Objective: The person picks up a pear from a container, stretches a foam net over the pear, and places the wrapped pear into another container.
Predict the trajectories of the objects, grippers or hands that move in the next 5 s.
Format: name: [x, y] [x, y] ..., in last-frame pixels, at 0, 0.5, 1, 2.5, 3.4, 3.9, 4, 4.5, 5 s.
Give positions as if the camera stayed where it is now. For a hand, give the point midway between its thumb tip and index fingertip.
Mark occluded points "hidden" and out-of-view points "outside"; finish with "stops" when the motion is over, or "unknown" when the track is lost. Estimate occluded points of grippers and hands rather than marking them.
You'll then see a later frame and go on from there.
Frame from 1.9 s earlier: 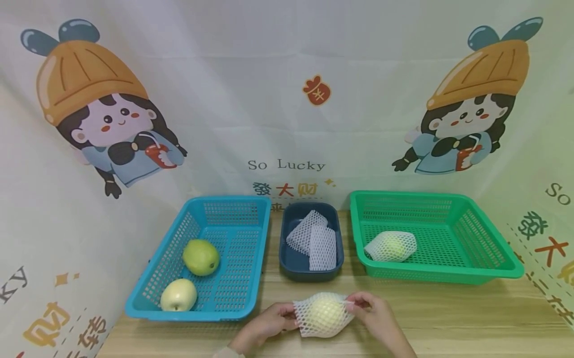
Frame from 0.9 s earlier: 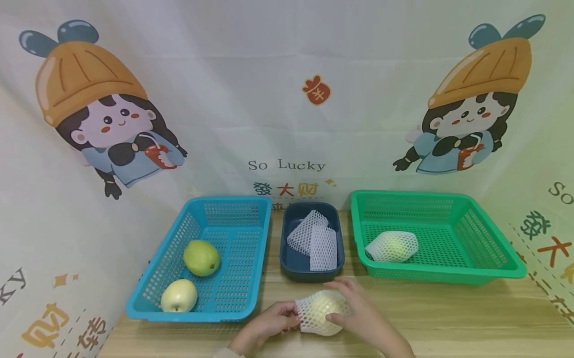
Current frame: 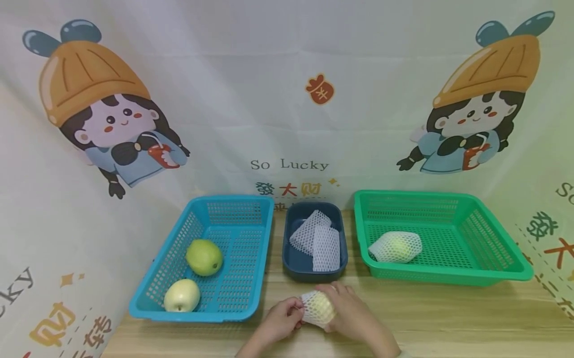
pale yellow pear in white foam net: [320, 308] [321, 306] [323, 305] [333, 294] [365, 255] [385, 240] [392, 240] [421, 244] [428, 251]
left hand: [297, 302] [293, 290] [253, 295] [244, 305] stops
right hand: [312, 298] [312, 296] [314, 295] [324, 284] [352, 249] [372, 234] [377, 234] [405, 239] [413, 247]

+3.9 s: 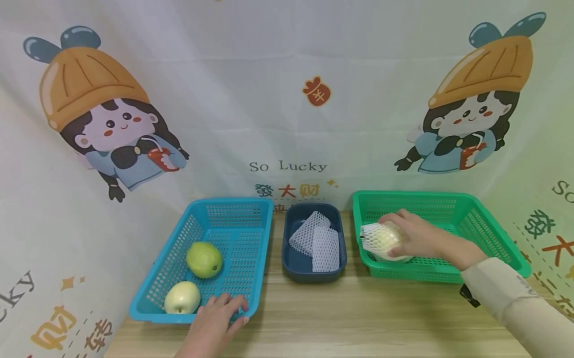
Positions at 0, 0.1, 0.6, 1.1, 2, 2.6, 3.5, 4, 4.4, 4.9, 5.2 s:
pale yellow pear in white foam net: [383, 240] [390, 240] [419, 244] [426, 251] [429, 252] [435, 254] stops
left hand: [244, 306] [244, 307] [244, 306] [244, 307] [244, 307] [244, 306] [245, 307] [243, 307] [244, 306] [241, 289] [234, 266]
right hand: [370, 235] [376, 234] [403, 239] [411, 247] [410, 241] [373, 255] [371, 262] stops

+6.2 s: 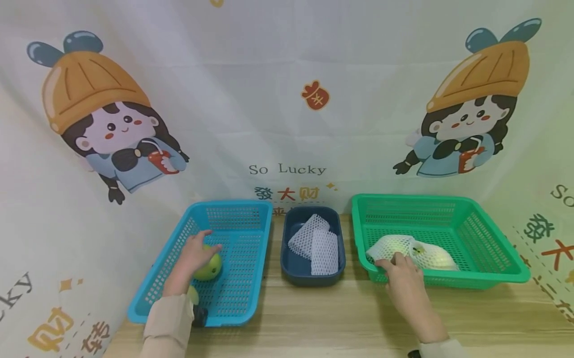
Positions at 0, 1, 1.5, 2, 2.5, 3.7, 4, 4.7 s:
green pear: [207, 265] [208, 262] [208, 262] [207, 265] [208, 261] [270, 231] [294, 258] [315, 302]
left hand: [215, 234] [209, 241] [208, 244] [207, 247] [208, 242] [268, 219] [289, 242] [311, 286]

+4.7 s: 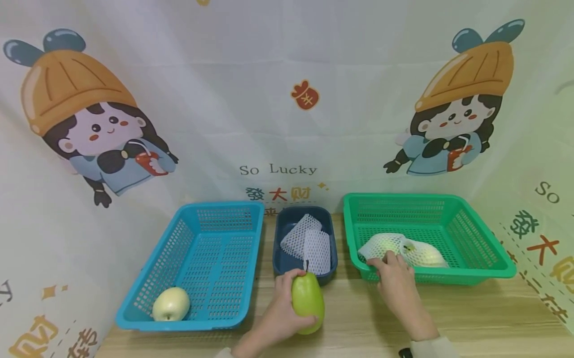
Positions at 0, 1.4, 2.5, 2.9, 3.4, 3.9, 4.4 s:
green pear: [307, 302] [308, 318] stops
left hand: [303, 286] [302, 306] [300, 308] [296, 303] [278, 287] [282, 280] [287, 270]

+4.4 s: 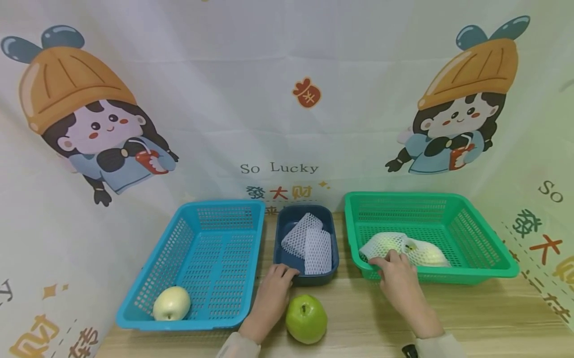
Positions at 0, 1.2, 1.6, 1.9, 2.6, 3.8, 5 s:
right hand: [362, 261] [345, 248] [317, 247] [305, 251] [299, 254] [304, 254] [300, 258]

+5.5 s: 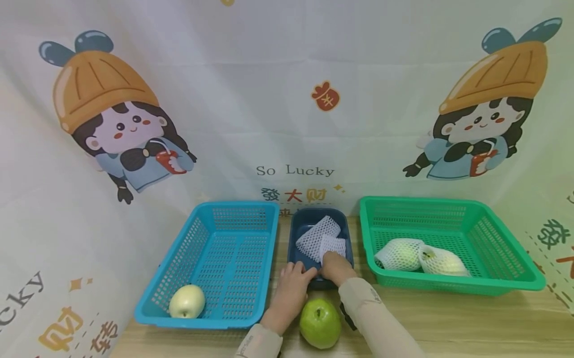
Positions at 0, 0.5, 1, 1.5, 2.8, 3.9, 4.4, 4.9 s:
white foam net sleeve: [333, 249] [328, 247] [328, 241] [330, 250] [317, 280] [332, 294] [329, 294] [319, 289]
left hand: [302, 273] [302, 273] [303, 273] [303, 272] [300, 306] [312, 306] stops
right hand: [315, 262] [322, 255] [327, 247] [333, 260] [325, 291] [318, 300] [312, 298] [307, 298]

